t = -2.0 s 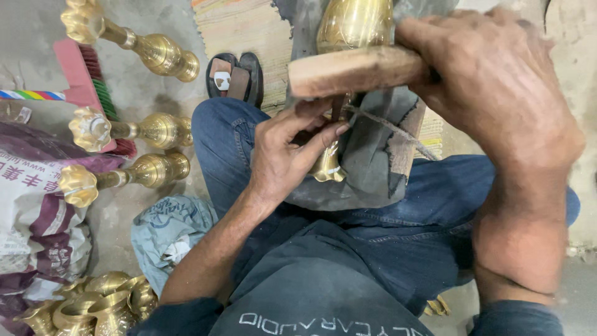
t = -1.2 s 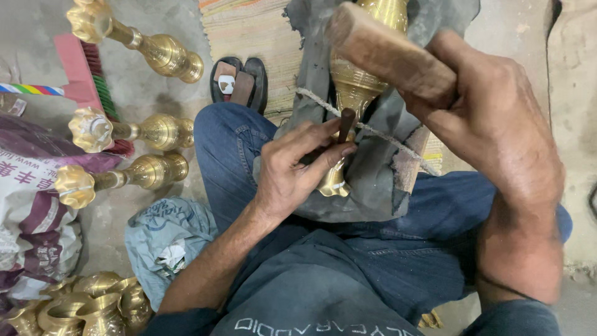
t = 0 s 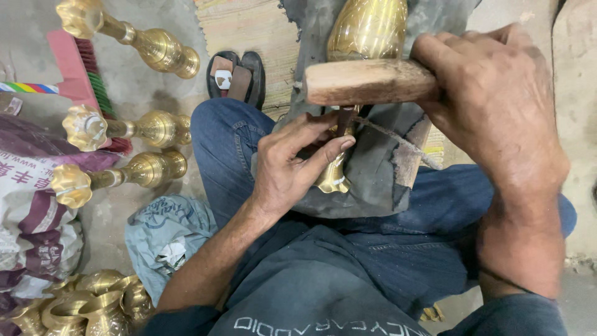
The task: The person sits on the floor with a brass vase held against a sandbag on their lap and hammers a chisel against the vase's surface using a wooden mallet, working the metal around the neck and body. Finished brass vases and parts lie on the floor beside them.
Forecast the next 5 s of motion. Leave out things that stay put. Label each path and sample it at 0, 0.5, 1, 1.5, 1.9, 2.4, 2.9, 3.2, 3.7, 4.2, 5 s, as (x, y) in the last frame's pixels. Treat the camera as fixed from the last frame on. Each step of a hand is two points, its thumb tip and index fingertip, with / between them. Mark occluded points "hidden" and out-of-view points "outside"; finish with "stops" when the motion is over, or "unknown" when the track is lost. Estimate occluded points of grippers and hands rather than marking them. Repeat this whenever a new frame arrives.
wooden block mallet: (375, 82) (383, 86) (377, 79) (377, 78) (374, 82) (370, 81) (435, 20) (444, 32) (386, 64) (427, 45) (398, 70)
dark metal chisel: (344, 123) (340, 127) (343, 122) (343, 123) (343, 122) (340, 124) (289, 104) (348, 112) stops
engraved brass vase: (362, 54) (362, 54) (362, 54) (362, 54) (362, 54) (362, 54) (355, 71) (357, 86) stops
left hand: (347, 144)/(338, 121) (346, 143)/(340, 118) (344, 143)/(336, 119) (345, 143)/(340, 114) (345, 143)/(341, 112) (341, 148)/(339, 121) (304, 123)/(301, 96) (347, 138)/(343, 104) (345, 134)/(340, 112) (344, 135)/(345, 101) (346, 135)/(352, 99)
right hand: (418, 94)/(431, 67) (432, 88)/(439, 63) (415, 86)/(438, 61) (417, 87)/(430, 60) (412, 87)/(434, 59) (418, 89)/(426, 56) (391, 53)/(423, 38) (407, 59)/(447, 17) (425, 77)/(432, 52) (411, 88)/(434, 67) (424, 82)/(450, 75)

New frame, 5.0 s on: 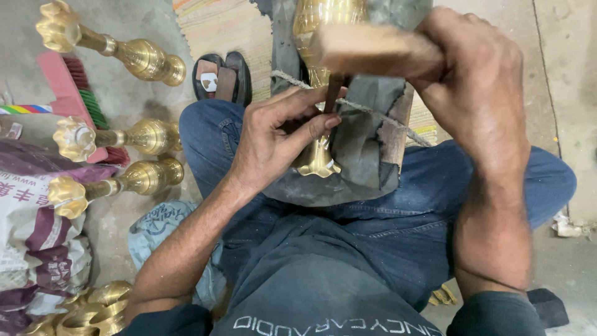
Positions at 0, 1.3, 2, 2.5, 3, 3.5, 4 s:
wooden block mallet: (379, 51) (372, 62) (374, 7) outside (378, 26) (360, 67) (376, 47)
dark metal chisel: (332, 96) (330, 102) (275, 88) (334, 93) (333, 92) (325, 101) (330, 94)
engraved brass vase: (317, 61) (317, 61) (327, 59) (326, 49) (328, 37) stops
left hand: (334, 122)/(335, 86) (334, 124)/(335, 97) (291, 104)/(288, 76) (335, 123)/(330, 87) (334, 118)/(325, 90) (326, 121)/(319, 103) (330, 122)/(321, 92)
right hand: (406, 61)/(431, 50) (417, 75)/(428, 52) (341, 55)/(379, 3) (352, 42)/outside (409, 57)/(415, 21) (387, 58)/(414, 48) (401, 67)/(418, 46)

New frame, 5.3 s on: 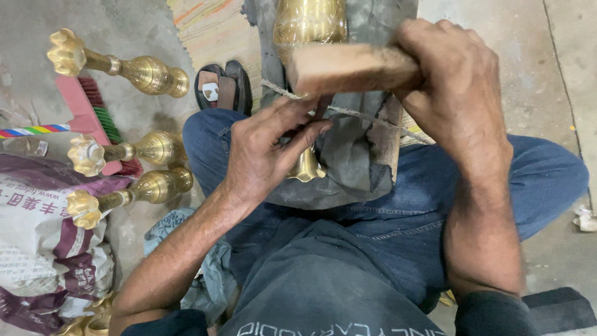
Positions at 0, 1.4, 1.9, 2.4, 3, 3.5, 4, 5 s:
wooden block mallet: (356, 68) (353, 72) (360, 66) (427, 51) (430, 86) (482, 50) (421, 92) (412, 72)
dark metal chisel: (322, 107) (321, 107) (325, 106) (340, 103) (358, 107) (363, 103) (356, 107) (351, 97)
left hand: (324, 130)/(314, 101) (323, 128)/(317, 103) (325, 129)/(318, 102) (336, 131)/(336, 95) (352, 133)/(356, 95) (354, 131)/(360, 97) (352, 129)/(354, 98) (344, 126)/(347, 98)
right hand: (403, 77)/(410, 54) (400, 89)/(408, 64) (405, 81)/(414, 60) (429, 77)/(453, 65) (453, 105)/(475, 89) (444, 104)/(474, 80) (451, 121)/(468, 97) (439, 94)/(453, 69)

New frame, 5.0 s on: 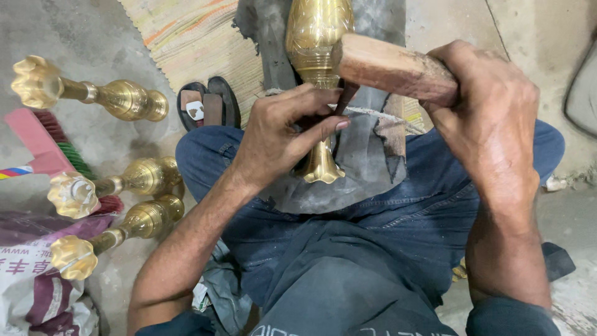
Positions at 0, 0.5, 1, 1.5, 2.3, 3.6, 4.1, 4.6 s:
wooden block mallet: (398, 70) (410, 56) (422, 52) (441, 51) (406, 70) (396, 84) (411, 67) (428, 58)
right hand: (425, 88)/(437, 64) (422, 96)/(441, 72) (422, 91)/(451, 71) (418, 91)/(447, 64) (425, 82)/(446, 69) (423, 107)/(438, 82) (424, 97)/(441, 70) (431, 99)/(453, 64)

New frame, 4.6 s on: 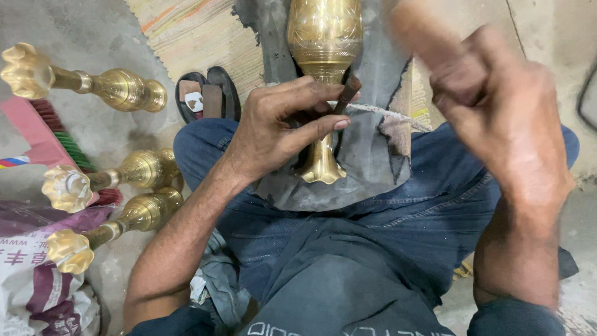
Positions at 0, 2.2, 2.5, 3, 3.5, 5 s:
wooden block mallet: (438, 51) hidden (358, 68) (385, 72) (390, 65) (406, 41)
dark metal chisel: (345, 98) (332, 105) (335, 108) (332, 107) (333, 101) (337, 103)
left hand: (341, 128)/(342, 96) (334, 130)/(324, 97) (336, 135)/(326, 103) (337, 132)/(328, 99) (336, 131)/(329, 102) (339, 133)/(332, 104)

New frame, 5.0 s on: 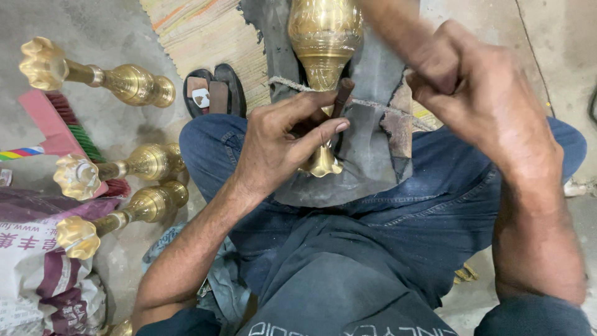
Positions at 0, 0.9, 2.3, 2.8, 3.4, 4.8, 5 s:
wooden block mallet: (410, 39) (387, 70) (488, 29) (403, 60) (449, 38) (402, 75) (404, 77)
left hand: (342, 130)/(335, 102) (340, 128)/(334, 100) (341, 128)/(342, 93) (344, 127)/(344, 93) (344, 129)/(347, 93) (342, 132)/(347, 102) (341, 132)/(347, 102)
right hand: (418, 86)/(446, 65) (423, 92)/(439, 63) (429, 68)/(449, 48) (435, 82)/(452, 59) (430, 80)/(465, 58) (434, 94)/(459, 64) (439, 95)/(460, 68)

